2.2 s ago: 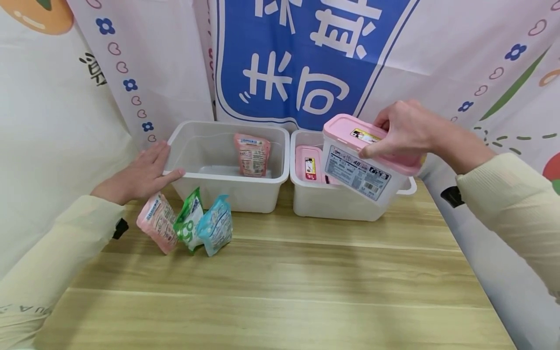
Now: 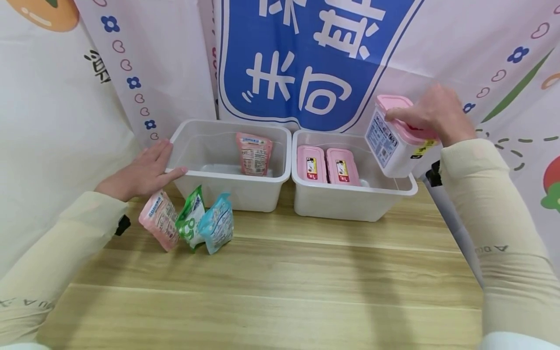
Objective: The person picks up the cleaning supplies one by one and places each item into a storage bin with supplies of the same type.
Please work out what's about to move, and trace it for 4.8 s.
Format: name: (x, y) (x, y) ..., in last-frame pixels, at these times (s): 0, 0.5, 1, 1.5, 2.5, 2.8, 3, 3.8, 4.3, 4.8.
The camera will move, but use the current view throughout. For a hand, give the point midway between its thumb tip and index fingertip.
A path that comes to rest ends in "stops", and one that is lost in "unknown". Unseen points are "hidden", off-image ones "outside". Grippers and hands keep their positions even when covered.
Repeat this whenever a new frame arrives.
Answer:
white box with pink lid: (399, 137) (395, 143) (390, 149) (387, 155) (382, 162) (381, 164) (380, 164) (377, 165) (375, 166) (373, 167)
right hand: (388, 115) (385, 123) (379, 132) (376, 141) (370, 153) (370, 157) (369, 158) (367, 164) (365, 164) (362, 166)

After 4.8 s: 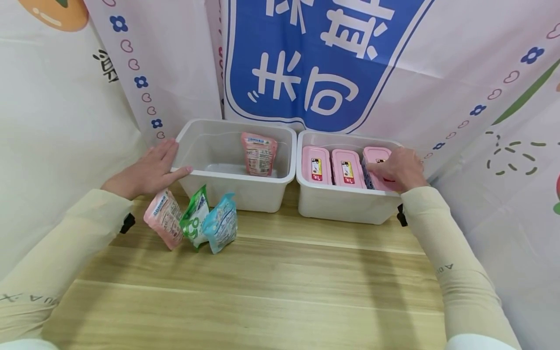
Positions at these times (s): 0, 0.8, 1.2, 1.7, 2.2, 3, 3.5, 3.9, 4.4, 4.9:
right hand: (368, 168) (364, 170) (362, 170) (363, 177) (363, 178) (366, 179) (375, 170) (381, 166) (391, 169) unknown

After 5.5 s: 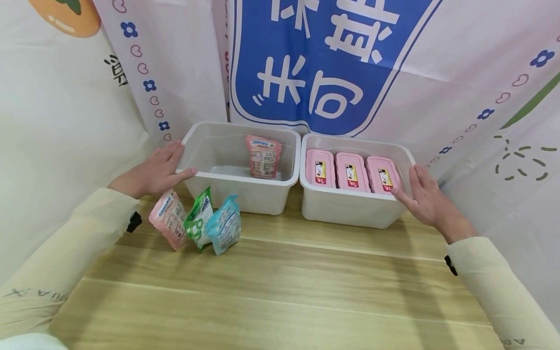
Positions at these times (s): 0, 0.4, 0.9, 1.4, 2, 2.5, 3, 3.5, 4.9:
pink refill pouch: (169, 219) (169, 219) (169, 219) (169, 219) (169, 219) (169, 218) (169, 219) (167, 218) (167, 205)

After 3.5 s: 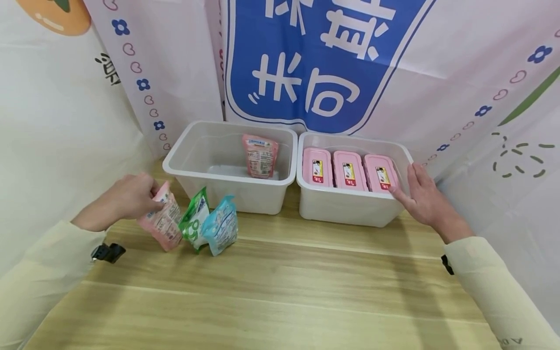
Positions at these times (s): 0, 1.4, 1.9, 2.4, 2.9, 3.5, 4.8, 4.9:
pink refill pouch: (162, 219) (162, 206) (160, 200) (158, 194) (157, 180) (148, 165) (163, 126) (165, 125)
left hand: (154, 206) (149, 194) (147, 186) (145, 178) (141, 164) (131, 145) (146, 106) (149, 105)

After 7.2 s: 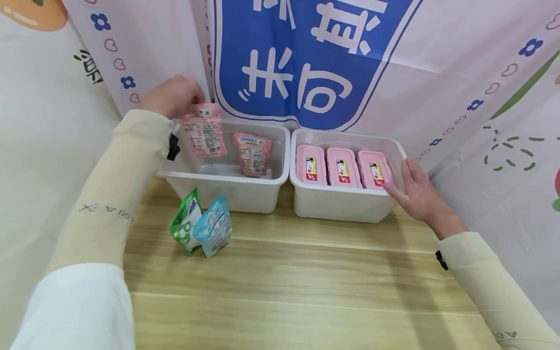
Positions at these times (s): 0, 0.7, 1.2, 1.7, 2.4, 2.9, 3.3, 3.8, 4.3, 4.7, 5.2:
pink refill pouch: (203, 130) (208, 140) (208, 143) (208, 144) (210, 145) (210, 145) (211, 147) (212, 148) stops
left hand: (195, 114) (200, 123) (200, 125) (201, 126) (201, 127) (202, 128) (204, 129) stops

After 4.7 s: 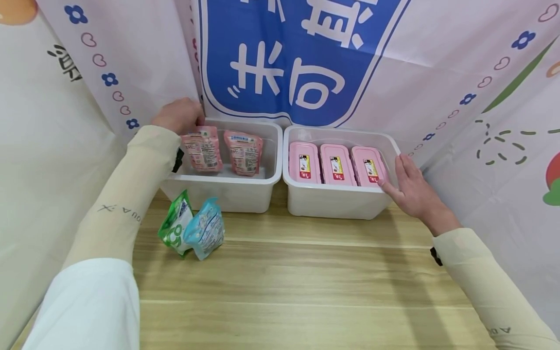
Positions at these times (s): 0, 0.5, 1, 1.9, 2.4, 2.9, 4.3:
left hand: (193, 131) (193, 132) (193, 132) (193, 133) (195, 132) (195, 131) (171, 155)

